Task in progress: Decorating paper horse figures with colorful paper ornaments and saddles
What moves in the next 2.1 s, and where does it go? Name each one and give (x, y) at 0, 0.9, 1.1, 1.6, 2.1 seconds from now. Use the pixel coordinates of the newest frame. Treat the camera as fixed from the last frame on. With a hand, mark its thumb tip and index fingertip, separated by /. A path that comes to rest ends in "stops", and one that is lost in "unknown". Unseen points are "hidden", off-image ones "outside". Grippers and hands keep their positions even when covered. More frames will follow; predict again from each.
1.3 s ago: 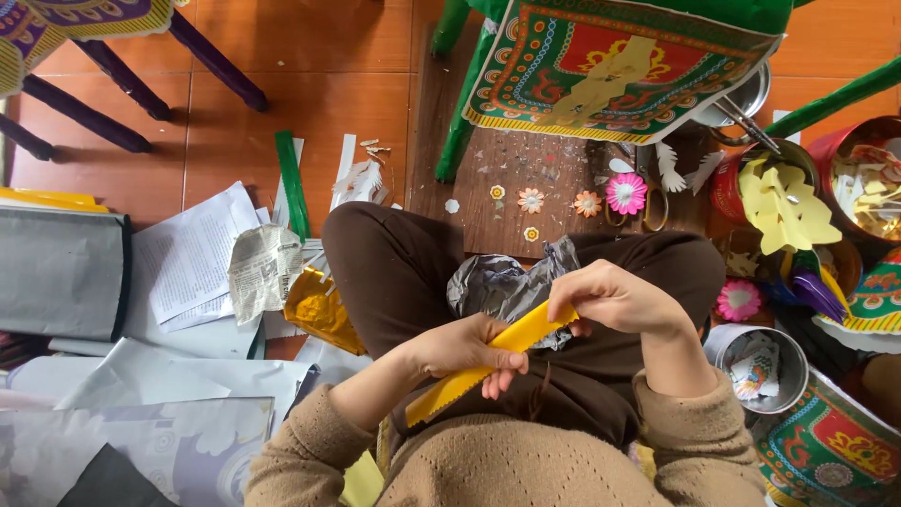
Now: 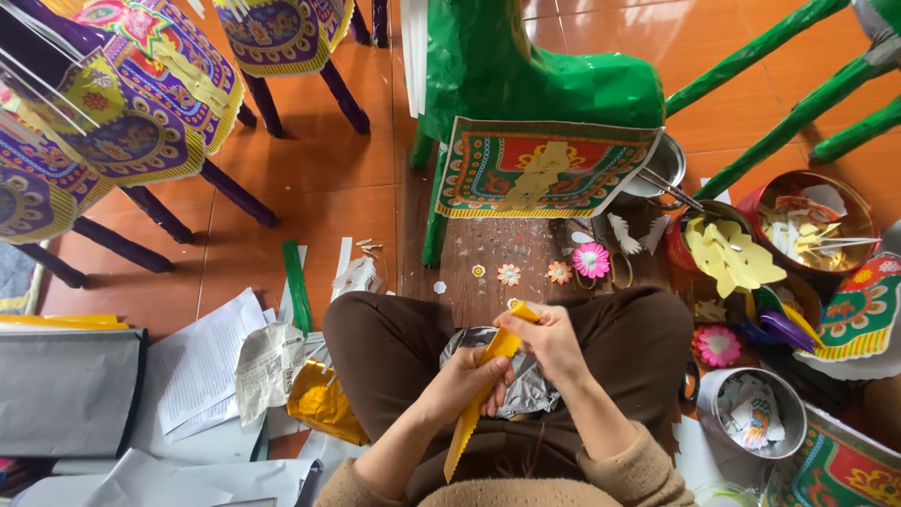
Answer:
yellow paper strip with zigzag edge: (486, 386) (511, 335) (516, 337) (526, 333) (521, 330)
left hand: (508, 361)/(509, 382) (515, 353)/(513, 363) (506, 345)/(520, 368) (507, 359)/(521, 378) (487, 376)/(498, 386)
right hand: (500, 320)/(498, 326) (478, 341)/(482, 351) (497, 326)/(503, 335) (512, 321)/(517, 323) (505, 318)/(514, 317)

